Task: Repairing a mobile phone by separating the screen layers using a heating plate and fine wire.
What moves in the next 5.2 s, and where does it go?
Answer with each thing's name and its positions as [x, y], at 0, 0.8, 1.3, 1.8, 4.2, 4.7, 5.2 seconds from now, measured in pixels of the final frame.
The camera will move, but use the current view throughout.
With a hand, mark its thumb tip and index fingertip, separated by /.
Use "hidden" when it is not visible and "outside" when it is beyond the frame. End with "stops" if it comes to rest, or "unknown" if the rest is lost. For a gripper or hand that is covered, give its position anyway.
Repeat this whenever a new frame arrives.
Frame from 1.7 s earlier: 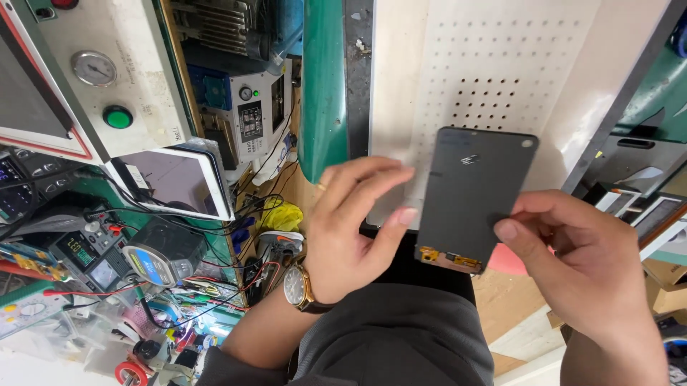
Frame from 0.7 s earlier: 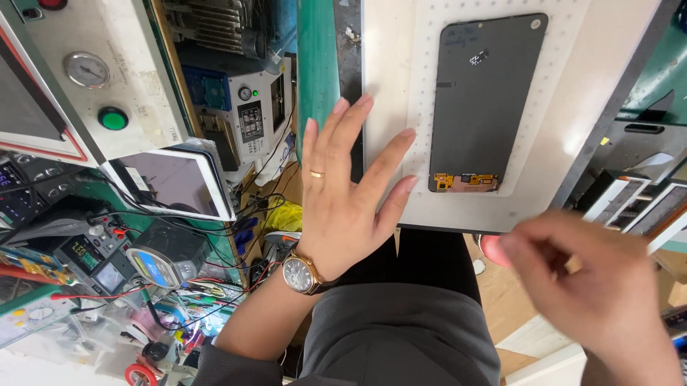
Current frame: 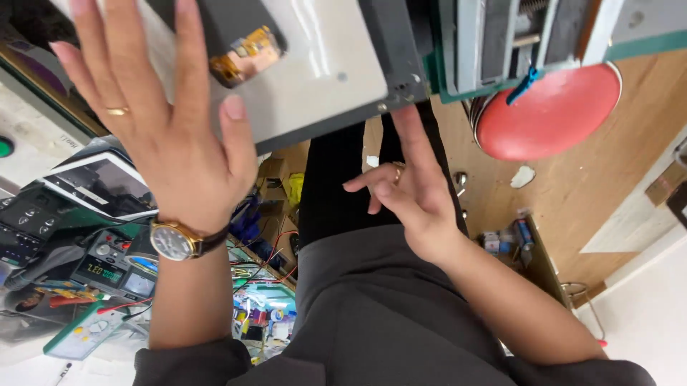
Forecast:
left hand: [223, 99]/outside [265, 162]/[199, 55] [243, 154]/[152, 45] unknown
right hand: [371, 180]/[398, 102] [346, 189]/[361, 113] [639, 121]/[622, 102] outside unknown

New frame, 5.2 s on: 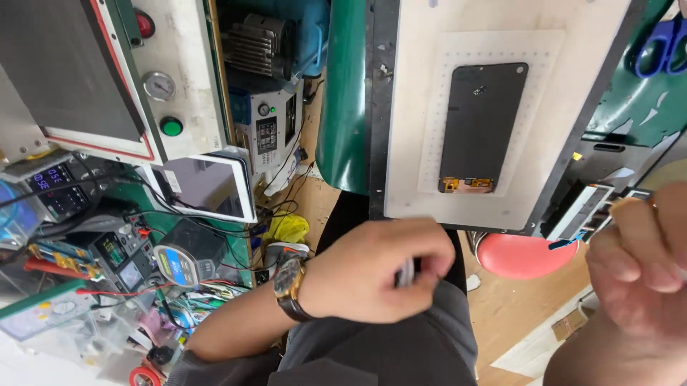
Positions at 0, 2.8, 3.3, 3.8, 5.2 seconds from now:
small white and blue wire spool: [406, 272] outside outside [670, 244] [546, 262]
plastic-wrapped wire handle: [633, 209] outside [676, 202] outside [631, 283]
left hand: [438, 299]/[432, 290] outside outside outside [627, 273]/[579, 294]
right hand: outside/[679, 221] outside outside outside outside

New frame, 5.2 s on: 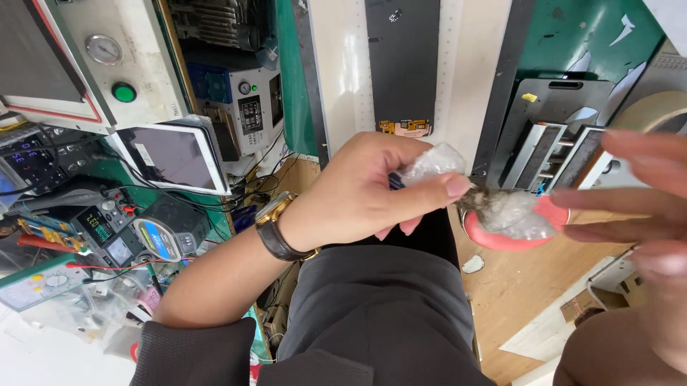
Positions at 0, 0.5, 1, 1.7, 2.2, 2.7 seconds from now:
small white and blue wire spool: [398, 180] [444, 224] [386, 205] outside outside outside
plastic-wrapped wire handle: [478, 195] [507, 221] hidden hidden hidden hidden
left hand: [466, 181]/[439, 215] [496, 265]/[498, 229] [443, 207]/[464, 194] outside outside outside
right hand: [649, 230]/[634, 152] [518, 246]/[489, 155] [493, 236]/[473, 237] [555, 107]/[546, 119] [520, 48]/[516, 51] [526, 59]/[533, 93]

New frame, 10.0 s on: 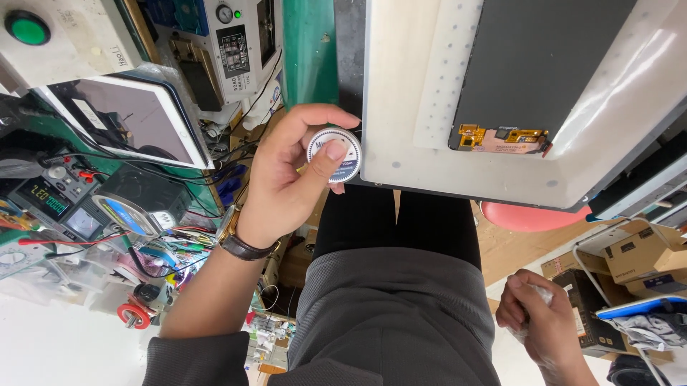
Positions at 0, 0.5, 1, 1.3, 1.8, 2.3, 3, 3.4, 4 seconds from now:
black phone display panel: [528, 59] [528, 59] [528, 59] [528, 59] [528, 59] [528, 59] [528, 59] [550, 25] [564, 22]
small white and blue wire spool: [334, 155] [353, 173] [351, 175] [344, 168] [345, 170] [330, 186] [362, 257] [367, 250] [376, 251]
plastic-wrapped wire handle: [530, 311] [512, 315] [501, 316] [490, 316] [473, 312] [466, 302] [344, 293] [350, 284] [360, 285]
left hand: [341, 146]/[350, 123] [351, 164]/[353, 144] [344, 163]/[347, 160] [339, 152]/[333, 167] [345, 153]/[334, 168] [339, 190]/[330, 200] [360, 240]/[370, 252] [363, 232]/[375, 244] [373, 233]/[382, 244]
right hand: [508, 280]/[515, 306] [493, 285]/[494, 311] [482, 286]/[486, 313] [471, 287]/[476, 313] [455, 287]/[463, 312] [457, 283]/[449, 282] [526, 150]/[563, 153] [545, 130]/[549, 158] [555, 128]/[558, 151]

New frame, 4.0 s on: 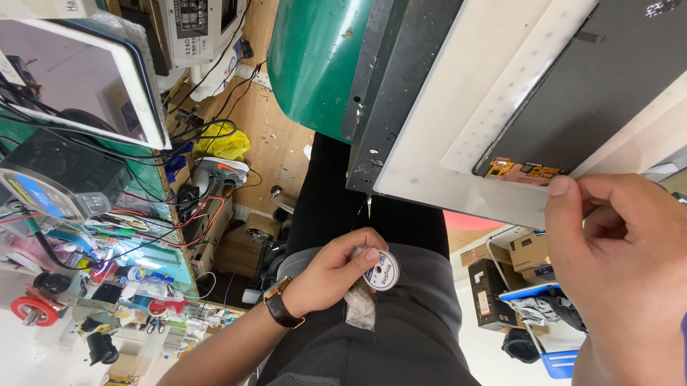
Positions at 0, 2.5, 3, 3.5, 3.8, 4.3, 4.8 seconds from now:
black phone display panel: [596, 89] hidden hidden [583, 182] [563, 172] [608, 171] outside
small white and blue wire spool: [379, 269] [419, 285] [423, 291] [418, 298] [406, 297] [406, 316] [406, 320]
plastic-wrapped wire handle: [362, 303] [400, 320] [404, 326] [398, 334] [386, 333] [384, 353] [384, 358]
left hand: [378, 252]/[383, 262] [418, 267]/[421, 277] [422, 275]/[425, 284] [418, 281]/[419, 290] [408, 282]/[410, 289] [405, 300]/[409, 306] [407, 305]/[410, 309]

